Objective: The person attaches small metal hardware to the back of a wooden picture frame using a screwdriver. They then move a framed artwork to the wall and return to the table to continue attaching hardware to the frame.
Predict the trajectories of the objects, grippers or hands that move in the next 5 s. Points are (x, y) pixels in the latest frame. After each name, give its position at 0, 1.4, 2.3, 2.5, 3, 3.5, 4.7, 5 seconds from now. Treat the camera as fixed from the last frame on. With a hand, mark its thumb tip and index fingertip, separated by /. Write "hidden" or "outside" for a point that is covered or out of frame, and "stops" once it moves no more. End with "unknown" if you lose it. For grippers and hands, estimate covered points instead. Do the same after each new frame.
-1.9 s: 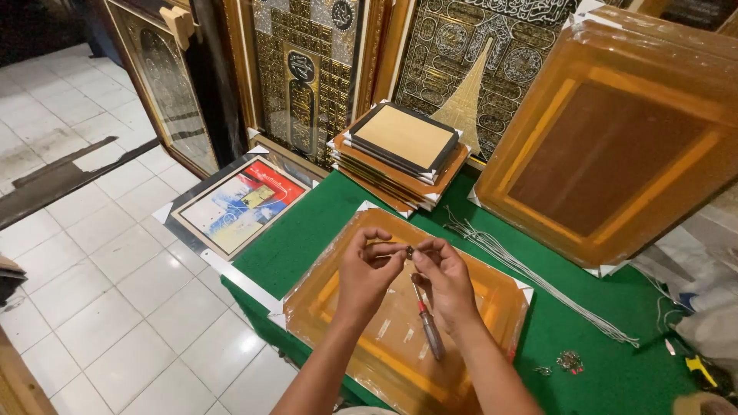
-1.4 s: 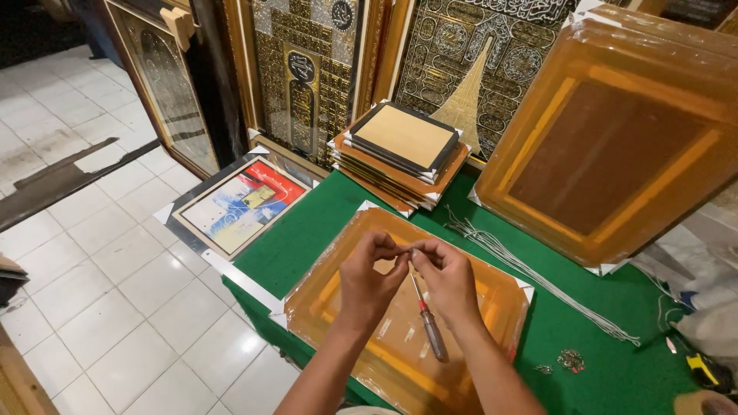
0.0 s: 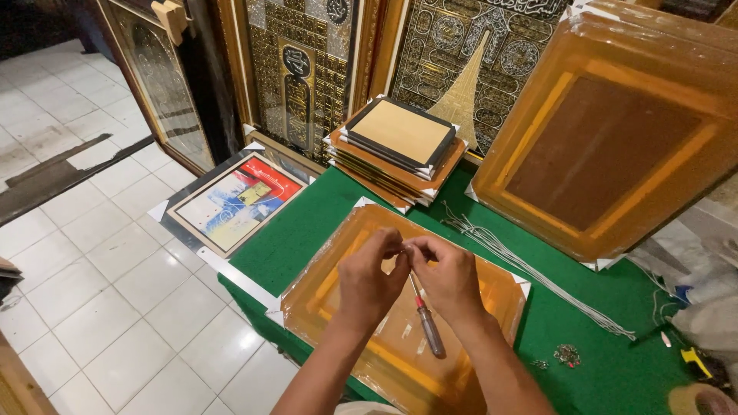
small metal frame hanger: (406, 248) (408, 250) (410, 248) (412, 250) (414, 245) (415, 252) (392, 265) (385, 266)
left hand: (408, 252)/(402, 244) (404, 250)/(386, 232) (407, 251)/(392, 228) (410, 254)/(402, 237) (411, 248)/(407, 244) (410, 243)/(417, 246) (387, 266)/(386, 266) (382, 268)/(383, 268)
right hand: (410, 248)/(403, 246) (410, 241)/(407, 243) (416, 241)/(411, 246) (416, 242)/(412, 248) (421, 241)/(412, 250) (416, 237)/(410, 247) (397, 264)/(393, 262) (390, 264)/(387, 265)

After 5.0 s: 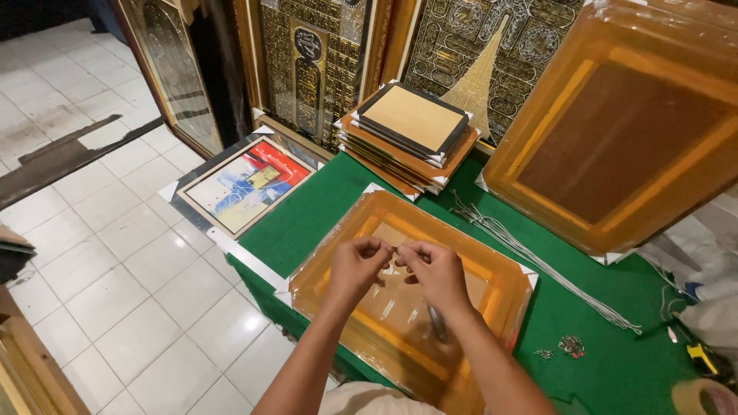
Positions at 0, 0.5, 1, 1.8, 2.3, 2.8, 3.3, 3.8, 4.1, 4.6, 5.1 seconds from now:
small metal frame hanger: (394, 250) (395, 251) (396, 253) (397, 258) (409, 255) (410, 251) (406, 251) (405, 256) (406, 257) (405, 258) (405, 286)
small screw: hidden hidden hidden (391, 258) (394, 256) (397, 255) (400, 253) (398, 256) (398, 256) (399, 257) (389, 275)
left hand: (392, 252)/(392, 253) (389, 250)/(389, 250) (392, 253)/(392, 252) (390, 258)/(392, 259) (399, 254)/(403, 245) (404, 258)/(407, 247) (397, 255)/(401, 246) (402, 264)/(402, 256) (407, 264)/(406, 255) (404, 264)/(400, 259) (385, 278)/(391, 270)
right hand: (400, 249)/(397, 250) (401, 252)/(397, 248) (406, 251)/(400, 253) (398, 262)/(401, 259) (413, 258)/(413, 264) (414, 250)/(412, 255) (412, 253)/(410, 256) (409, 259)/(410, 263) (408, 256)/(405, 259) (406, 260)/(407, 266) (407, 288)/(405, 291)

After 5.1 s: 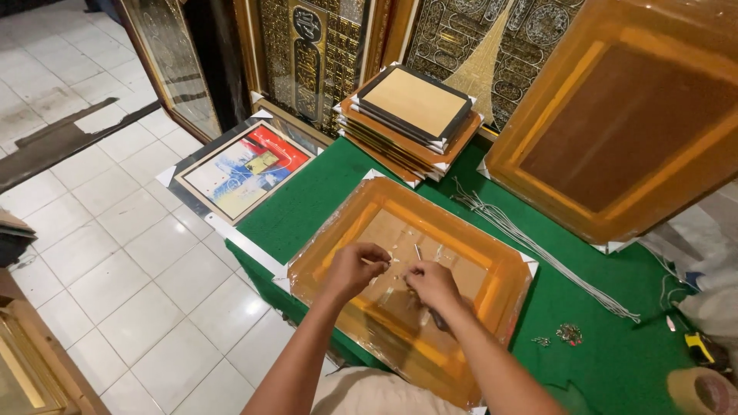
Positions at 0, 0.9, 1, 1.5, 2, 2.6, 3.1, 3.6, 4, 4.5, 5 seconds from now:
small metal frame hanger: (405, 274) (389, 253) (389, 254) (369, 260) (376, 268) (377, 282) (396, 287) (369, 276) (373, 270) (396, 273) (400, 283)
left hand: (385, 266)/(391, 258) (386, 254)/(374, 240) (384, 255)/(373, 240) (363, 265)/(356, 254) (363, 271)/(367, 264) (368, 285)/(372, 279) (351, 289)/(351, 275) (355, 278)/(348, 262) (363, 270)/(354, 255) (389, 271)/(373, 252) (481, 304)/(483, 289)
right hand: (406, 276)/(405, 279) (389, 253)/(388, 252) (388, 253)/(387, 254) (367, 262)/(366, 260) (369, 276)/(369, 262) (372, 291)/(374, 280) (396, 294)/(397, 289) (370, 277)/(364, 271) (367, 271)/(364, 269) (396, 276)/(394, 283) (515, 324)/(511, 329)

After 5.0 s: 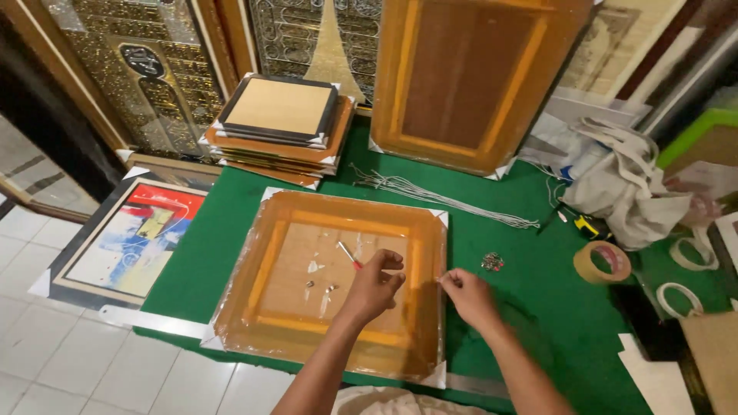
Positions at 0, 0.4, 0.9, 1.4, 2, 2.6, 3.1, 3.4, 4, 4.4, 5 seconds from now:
small metal frame hanger: (331, 288) (331, 288) (331, 288) (331, 288) (330, 293) (329, 298) (322, 286) (317, 278) (304, 254) (309, 261) (335, 271)
left hand: (402, 278)/(400, 262) (447, 283)/(447, 270) (416, 290)/(413, 278) (326, 311)/(326, 306) (320, 294)/(318, 286) (303, 287)/(303, 288) (304, 283)/(303, 285) (291, 279)/(293, 285) (298, 257)/(303, 262) (299, 264)/(304, 267) (328, 276)/(331, 277)
right hand: (441, 279)/(442, 284) (499, 264)/(497, 269) (496, 251)/(493, 250) (356, 276)/(350, 272) (323, 292)/(318, 282) (334, 299)/(330, 299) (339, 298)/(338, 297) (330, 300)/(329, 304) (305, 258)/(301, 248) (306, 260)/(306, 245) (335, 272)/(348, 253)

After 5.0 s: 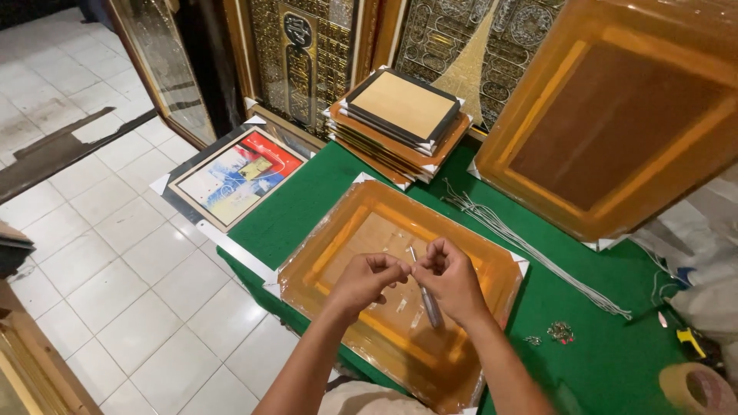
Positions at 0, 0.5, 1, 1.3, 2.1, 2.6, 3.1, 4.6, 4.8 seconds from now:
small metal frame hanger: (411, 270) (508, 314) (565, 324) hidden hidden hidden hidden hidden hidden
small metal frame hanger: (371, 272) (371, 272) (371, 272) (371, 272) (371, 272) (371, 257) (394, 222) (405, 218) (403, 221)
left hand: (405, 271)/(406, 273) (501, 310)/(501, 313) (553, 350)/(544, 347) (531, 332)/(525, 332) (362, 290)/(363, 286) (345, 250)/(344, 241) (386, 218)/(388, 214) (392, 220)/(399, 214) (390, 215)/(393, 212)
right hand: (412, 270)/(430, 258) (515, 315)/(528, 311) (566, 331)/(573, 322) (574, 328)/(582, 327) (380, 272)/(372, 265) (366, 248)/(364, 246) (392, 215)/(390, 217) (405, 216)/(396, 223) (405, 215)/(397, 224)

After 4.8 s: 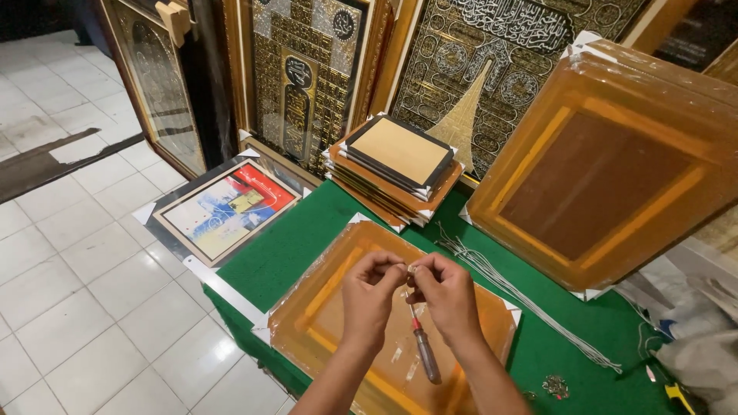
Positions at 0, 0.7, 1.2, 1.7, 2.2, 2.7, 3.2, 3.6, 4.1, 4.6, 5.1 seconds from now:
small metal frame hanger: (409, 272) (398, 278) (398, 282) (396, 283) (397, 312) (375, 302) (381, 297) (382, 296) (386, 306) (377, 300) (381, 300)
left hand: (403, 269)/(406, 266) (392, 277)/(390, 280) (388, 282)/(382, 291) (387, 280)/(381, 288) (376, 287)/(373, 293) (369, 300)/(370, 300) (375, 298)/(373, 301) (377, 296)/(374, 298) (366, 294)/(364, 298) (370, 303)/(369, 303) (374, 296)/(376, 299)
right hand: (416, 269)/(407, 277) (406, 279)/(400, 279) (405, 287)/(398, 273) (396, 294)/(397, 279) (397, 316)/(390, 309) (371, 309)/(377, 290) (376, 302)/(378, 293) (380, 300)/(381, 289) (387, 311)/(387, 302) (389, 299)/(381, 290) (384, 290)/(378, 296)

